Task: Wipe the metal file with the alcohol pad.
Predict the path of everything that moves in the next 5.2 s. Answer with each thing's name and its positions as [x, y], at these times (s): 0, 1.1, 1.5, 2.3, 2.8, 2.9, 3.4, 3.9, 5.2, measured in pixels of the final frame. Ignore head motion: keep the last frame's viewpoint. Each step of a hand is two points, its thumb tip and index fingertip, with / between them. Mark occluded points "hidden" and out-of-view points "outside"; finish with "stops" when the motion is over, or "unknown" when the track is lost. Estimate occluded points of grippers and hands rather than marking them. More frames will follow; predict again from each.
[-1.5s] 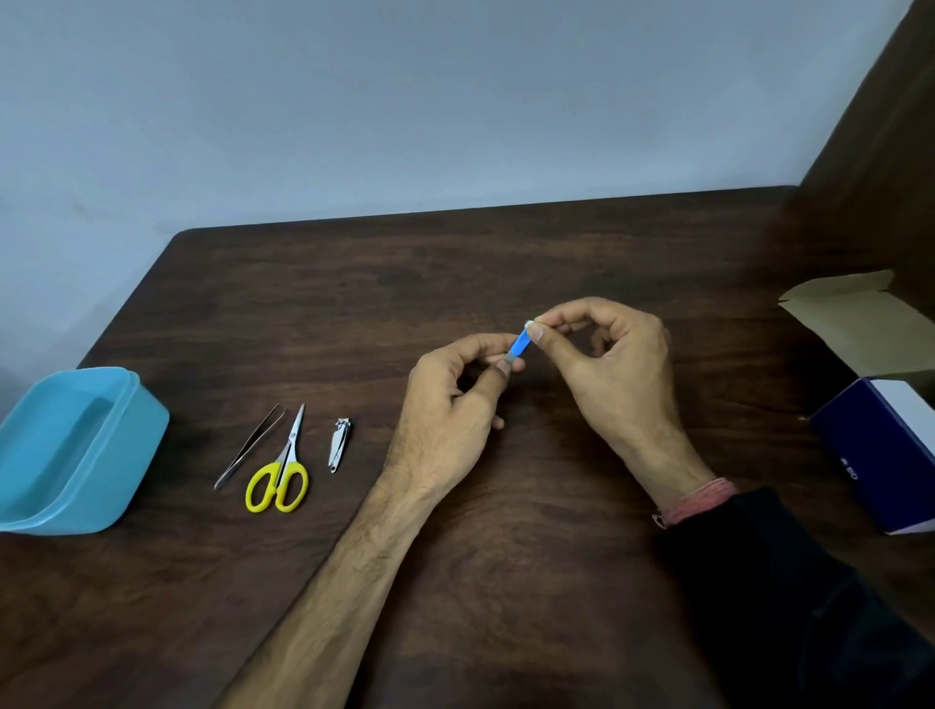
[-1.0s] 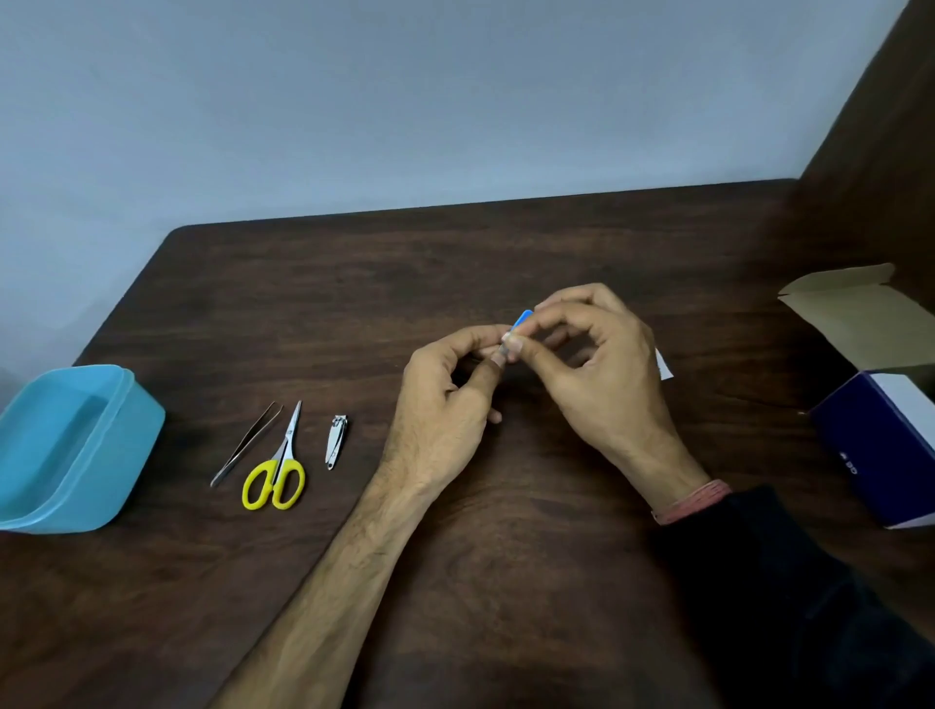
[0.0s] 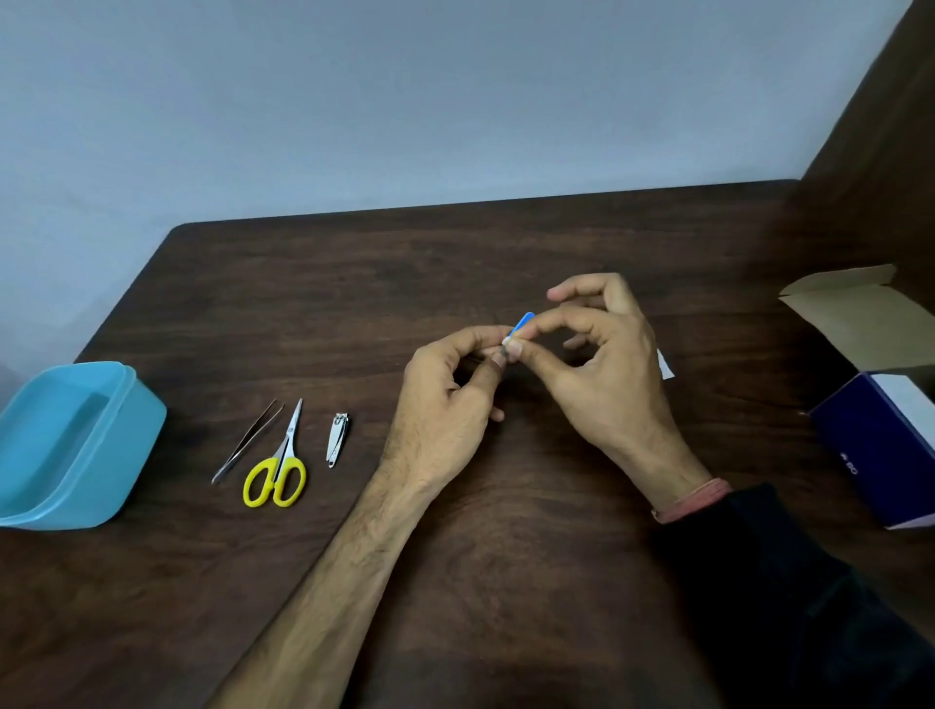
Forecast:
small white alcohol pad: [508, 342] [529, 322] [540, 301] [511, 324] [507, 331] [515, 324] [519, 326] [523, 327] [528, 321]
left hand: [495, 354]/[519, 337] [501, 359]/[524, 338] [489, 332]/[523, 331] [504, 342]/[510, 326] [503, 351]/[513, 328] [504, 354]/[514, 332] [499, 355]/[515, 338] stops
right hand: [514, 342]/[523, 334] [536, 323]/[541, 322] [546, 307]/[552, 306] [522, 331]/[524, 323] [519, 336]/[524, 327] [526, 328]/[531, 323] [525, 333]/[530, 331] [529, 334]/[534, 333] [535, 326]/[542, 328]

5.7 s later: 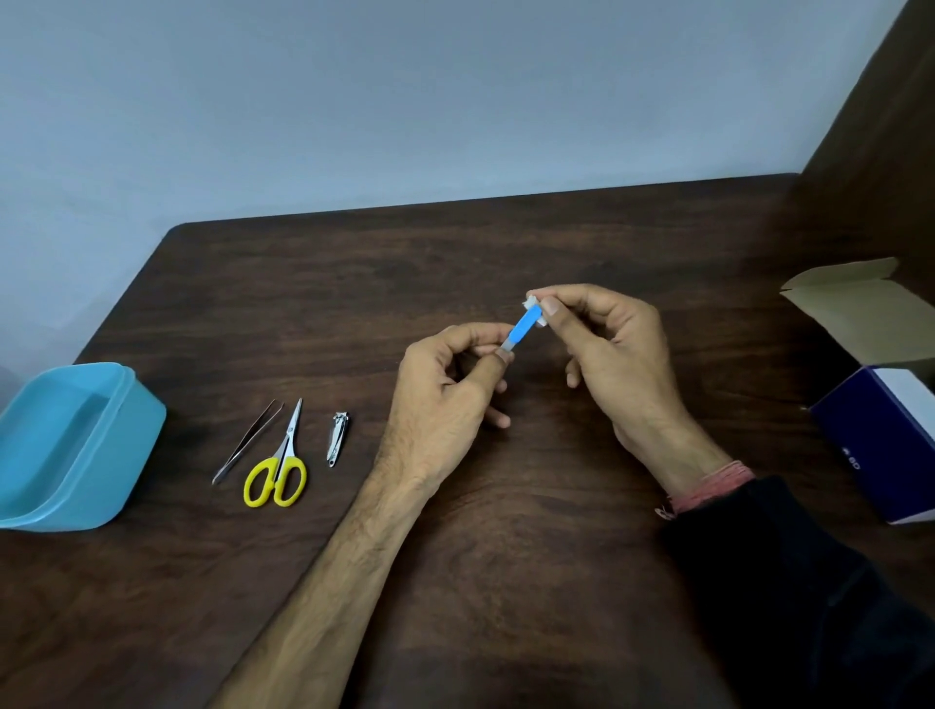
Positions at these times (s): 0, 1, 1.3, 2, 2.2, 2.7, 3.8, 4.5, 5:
small white alcohol pad: [535, 307] [534, 307] [537, 306] [525, 310] [523, 312] [515, 324] [543, 314] [548, 296] [528, 310]
right hand: [553, 302]/[540, 297] [534, 316]/[535, 311] [547, 311]/[539, 308] [534, 317]/[543, 312] [535, 315]/[536, 309] [528, 328]/[531, 325] [545, 313]/[552, 317] [559, 307]/[553, 307] [540, 321]/[545, 316]

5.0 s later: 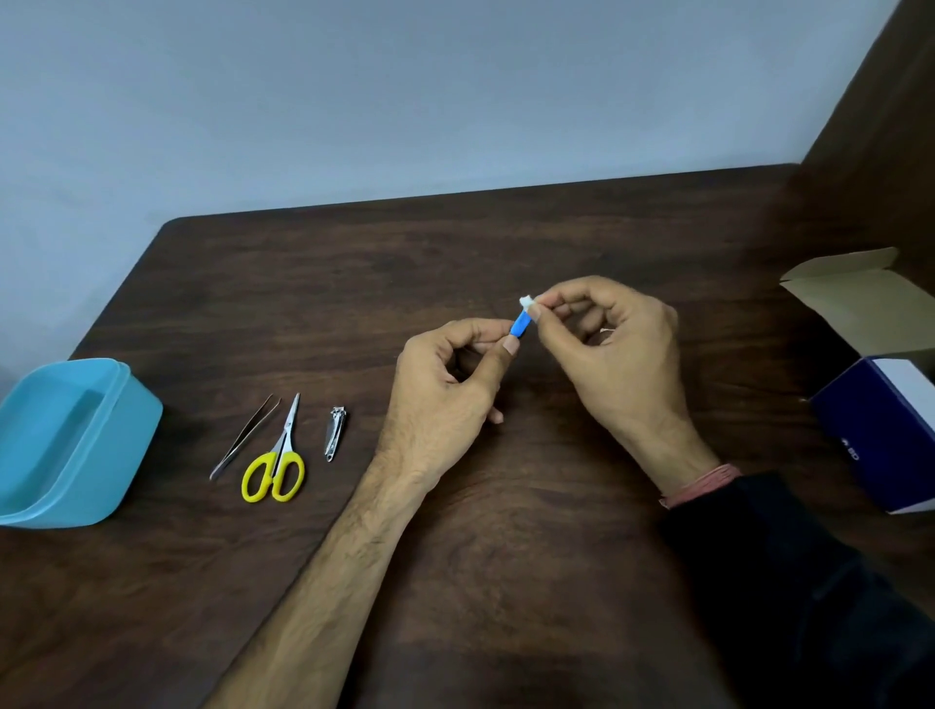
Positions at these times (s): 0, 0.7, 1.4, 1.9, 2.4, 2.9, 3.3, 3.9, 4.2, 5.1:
metal nail file with blue handle: [514, 336] [509, 330] [515, 336] [489, 320] [472, 316] [466, 313] [469, 313] [486, 308] [489, 306] [514, 326]
small white alcohol pad: [526, 303] [506, 324] [521, 313] [508, 316] [499, 346] [507, 329] [514, 333] [531, 321] [537, 312] [535, 301]
left hand: [504, 343]/[516, 330] [501, 344]/[514, 334] [505, 348]/[518, 335] [487, 326]/[490, 317] [460, 309]/[471, 317] [455, 306]/[462, 318] [458, 307]/[464, 320] [467, 312]/[475, 307] [473, 307]/[480, 310] [523, 354]/[502, 337]
right hand: [538, 314]/[543, 309] [521, 330]/[522, 326] [535, 314]/[538, 314] [523, 324]/[527, 321] [510, 350]/[512, 345] [519, 331]/[510, 321] [507, 342]/[507, 329] [523, 326]/[527, 322] [528, 316]/[539, 314] [551, 296]/[536, 293]

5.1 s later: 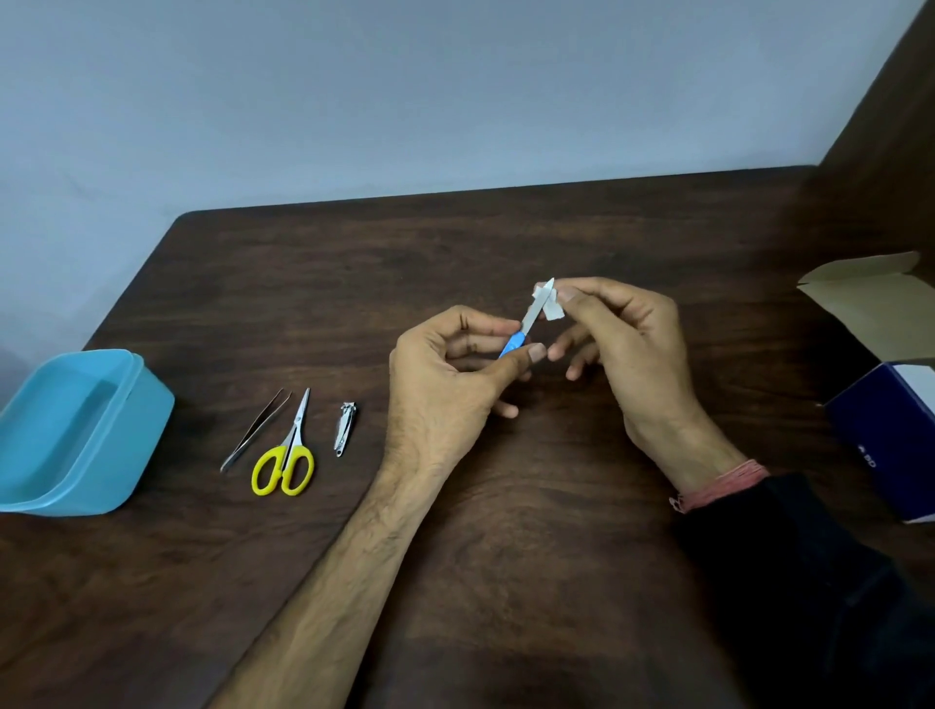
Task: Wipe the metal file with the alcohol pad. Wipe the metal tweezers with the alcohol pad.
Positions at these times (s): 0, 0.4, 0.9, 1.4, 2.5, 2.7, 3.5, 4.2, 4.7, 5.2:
metal nail file with blue handle: [526, 325] [531, 330] [538, 323] [368, 411] [114, 424] [103, 426] [96, 430] stops
small white alcohol pad: [548, 300] [557, 311] [565, 295] [490, 375] [455, 444] [456, 447] [369, 435] [394, 404] [453, 312] [505, 271]
metal tweezers: [256, 428] [256, 428] [256, 428] [256, 428] [256, 428] [256, 428] [255, 425] [366, 417] [444, 321] [488, 292]
left hand: [535, 353]/[513, 335] [531, 347]/[516, 339] [531, 341]/[520, 333] [331, 447]/[341, 409] [43, 441]/[20, 436] [57, 443]/[19, 434] [236, 436]/[218, 410] [349, 439]/[345, 427] [428, 340]/[423, 331] [476, 304]/[473, 297]
right hand: [564, 296]/[549, 292] [558, 301]/[553, 305] [577, 288]/[561, 284] [494, 379]/[487, 361] [459, 448]/[446, 435] [458, 453]/[446, 443] [374, 441]/[368, 431] [401, 411]/[396, 399] [459, 321]/[454, 312] [510, 282]/[507, 271]

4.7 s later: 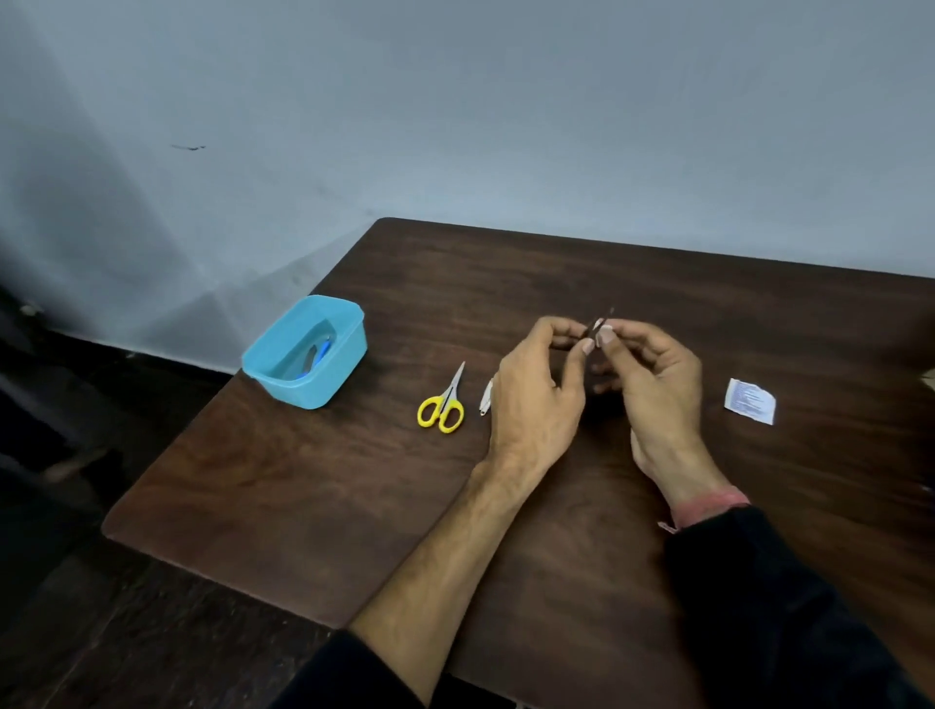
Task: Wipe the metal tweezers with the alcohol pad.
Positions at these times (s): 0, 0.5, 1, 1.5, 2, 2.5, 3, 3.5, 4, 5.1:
small white alcohol pad: [602, 327] [648, 307] [670, 319] [666, 319] [665, 320] [651, 327] [655, 324] [652, 328] [660, 320] [663, 321]
metal tweezers: [592, 333] [627, 321] [644, 332] [640, 335] [642, 340] [636, 342] [635, 342] [637, 342] stops
left hand: [582, 342]/[578, 335] [619, 328]/[617, 321] [637, 340]/[642, 331] [640, 344]/[641, 335] [644, 349]/[649, 331] [642, 350]/[642, 335] [643, 348]/[637, 336] [646, 350]/[640, 338] [639, 340]/[639, 338] [640, 344]/[635, 342]
right hand: [605, 336]/[602, 328] [651, 317]/[650, 308] [676, 328]/[673, 318] [675, 332]/[668, 318] [664, 328]/[663, 325] [656, 335]/[652, 335] [659, 335]/[655, 335] [659, 337]/[652, 335] [662, 331]/[658, 328] [667, 333]/[662, 331]

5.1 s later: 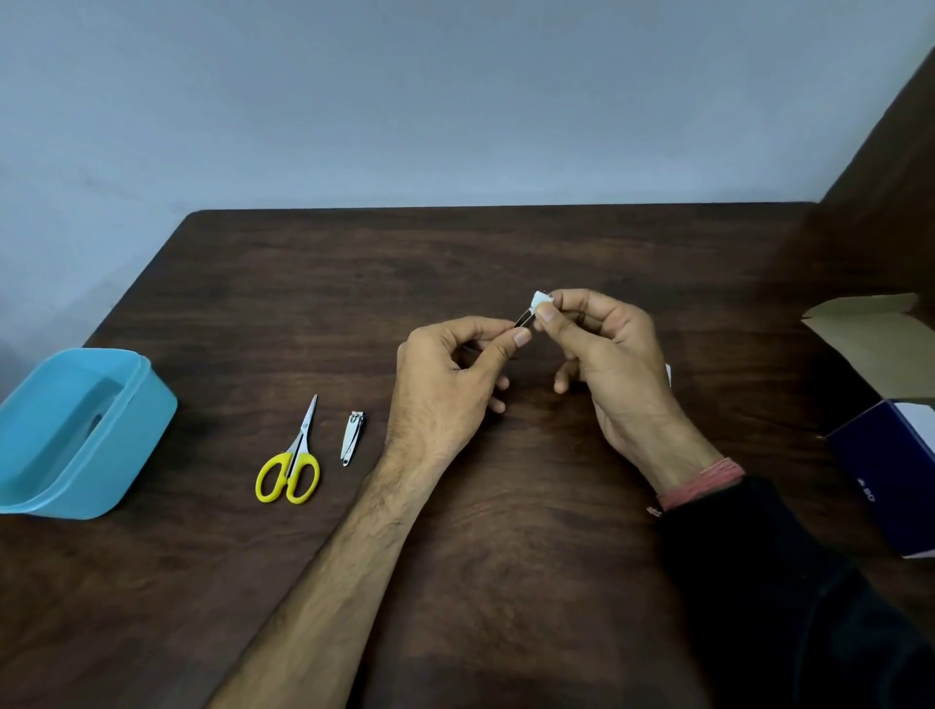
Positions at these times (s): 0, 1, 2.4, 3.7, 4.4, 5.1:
small white alcohol pad: [541, 303] [536, 305] [523, 316] [518, 322] [522, 320] [515, 330]
left hand: [518, 335]/[514, 333] [517, 335]/[513, 333] [505, 340]/[513, 320] [513, 347]/[518, 327] [508, 351]/[521, 321] [500, 345]/[515, 323]
right hand: [547, 316]/[542, 314] [541, 318]/[535, 317] [528, 326]/[528, 324] [524, 329]/[532, 333] stops

